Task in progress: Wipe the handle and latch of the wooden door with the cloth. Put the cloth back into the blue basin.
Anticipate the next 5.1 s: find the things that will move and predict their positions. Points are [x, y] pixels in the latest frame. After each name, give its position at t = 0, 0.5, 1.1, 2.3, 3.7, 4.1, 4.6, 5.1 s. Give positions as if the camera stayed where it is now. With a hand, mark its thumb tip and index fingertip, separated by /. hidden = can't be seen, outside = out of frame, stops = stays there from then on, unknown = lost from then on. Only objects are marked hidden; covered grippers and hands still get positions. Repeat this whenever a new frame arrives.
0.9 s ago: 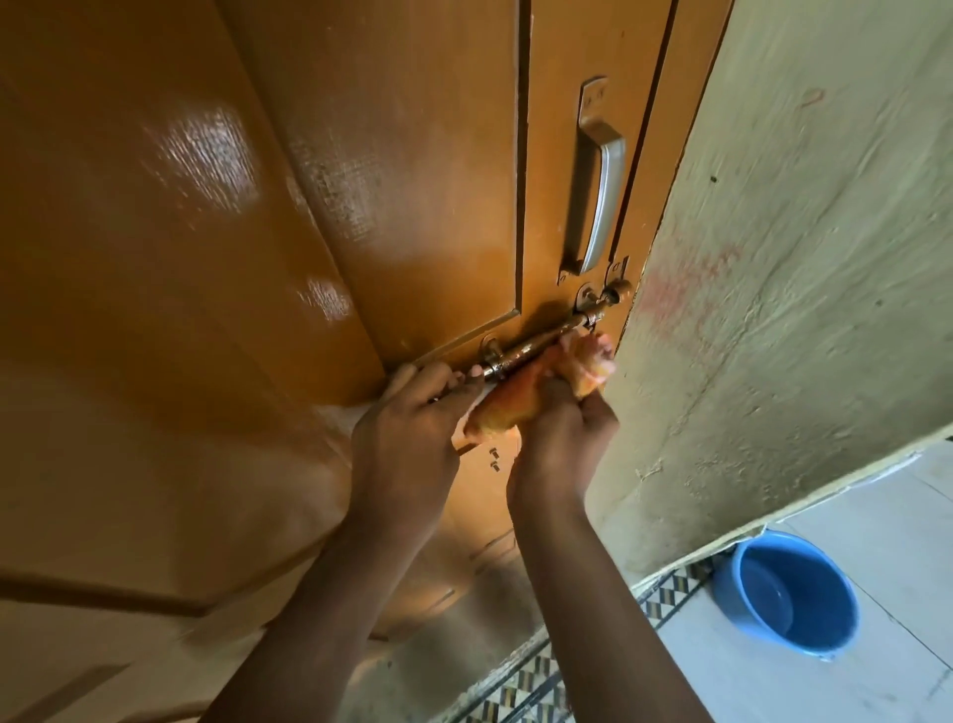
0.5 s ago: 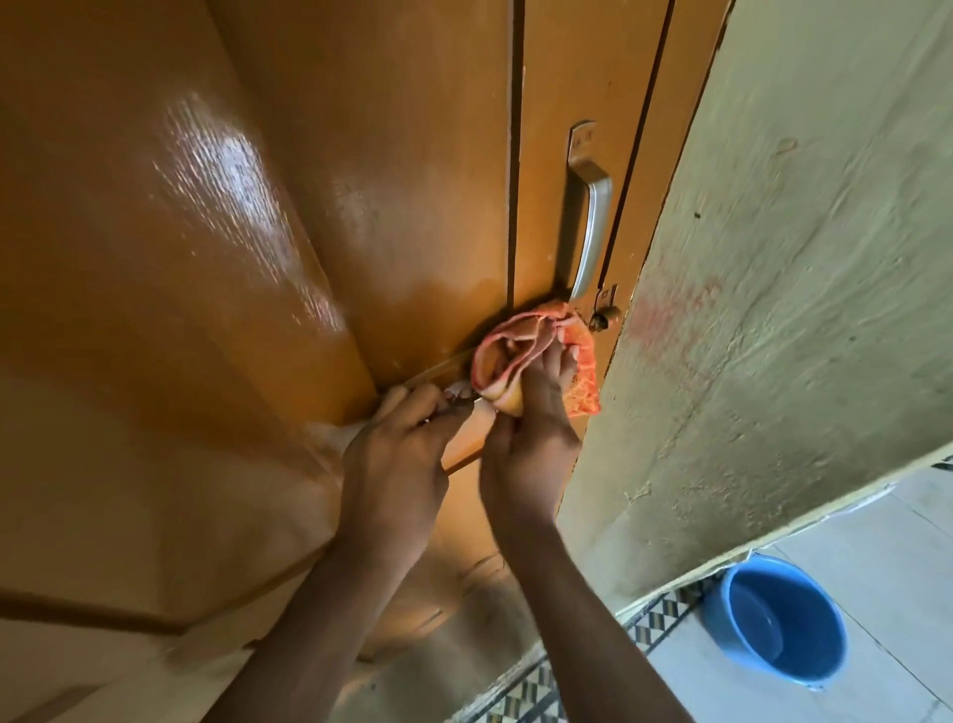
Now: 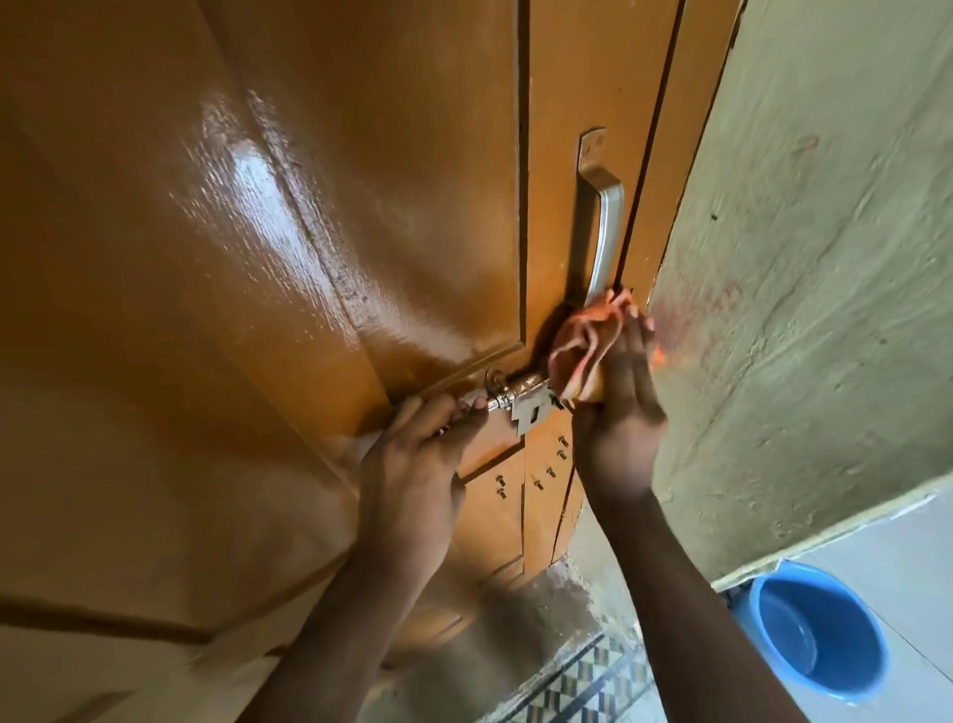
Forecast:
orange patterned cloth: [596, 346] [553, 381] [566, 366] [572, 380] [593, 563] [702, 722] [663, 623] [707, 603]
left hand: [443, 470]/[477, 411] [444, 480]/[474, 418] [451, 435]/[459, 417] [443, 448]/[458, 429] [512, 593]/[535, 616] [633, 716]/outside [608, 602]/[657, 596] [701, 632]/[616, 566]
right hand: [608, 387]/[607, 336] [550, 432]/[531, 374] [586, 408]/[568, 350] [577, 441]/[549, 371] [612, 526]/[585, 503] [667, 630]/[670, 638] [720, 693]/[651, 633] [756, 521]/[719, 541]

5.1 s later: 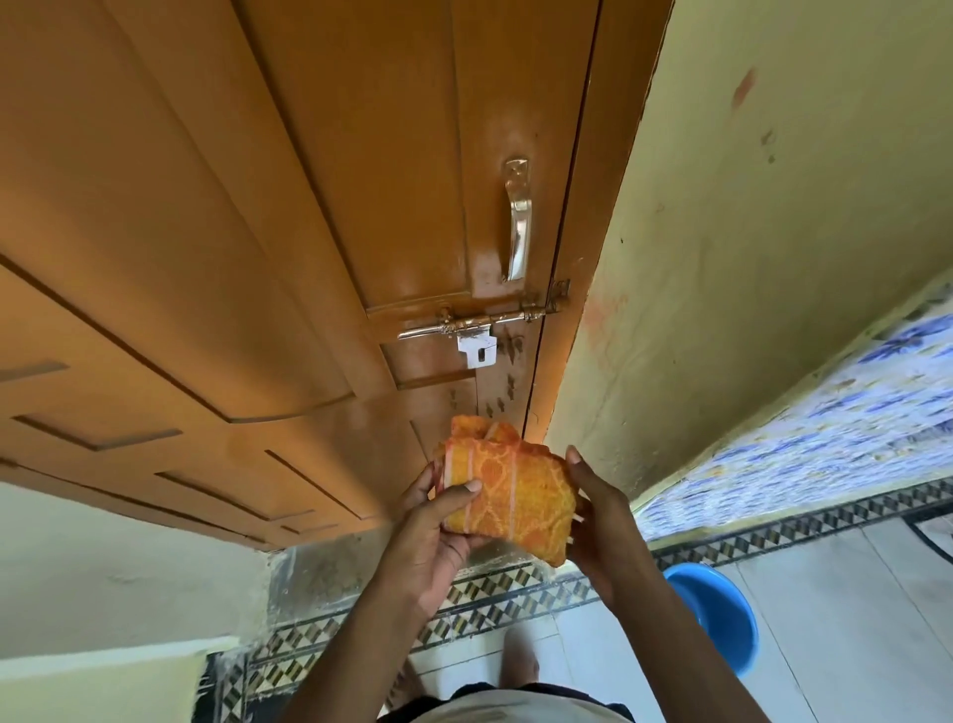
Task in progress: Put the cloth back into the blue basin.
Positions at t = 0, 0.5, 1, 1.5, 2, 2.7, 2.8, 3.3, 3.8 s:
orange patterned cloth: [506, 489] [504, 492] [517, 507] [530, 598] outside [933, 668] [900, 656] [718, 614] [679, 608]
left hand: [481, 492]/[468, 453] [473, 479]/[453, 471] [476, 478]/[468, 482] [500, 572]/[465, 498] outside/[631, 625] [936, 676]/[862, 590] [894, 658]/[838, 598] [704, 620]/[713, 614] [672, 618]/[661, 616]
right hand: [559, 454]/[543, 465] [544, 473]/[543, 458] [564, 461]/[556, 468] [562, 578]/[562, 554] outside/[774, 693] outside/[950, 638] [926, 652]/[922, 629] [735, 619]/[731, 614] [701, 613]/[696, 615]

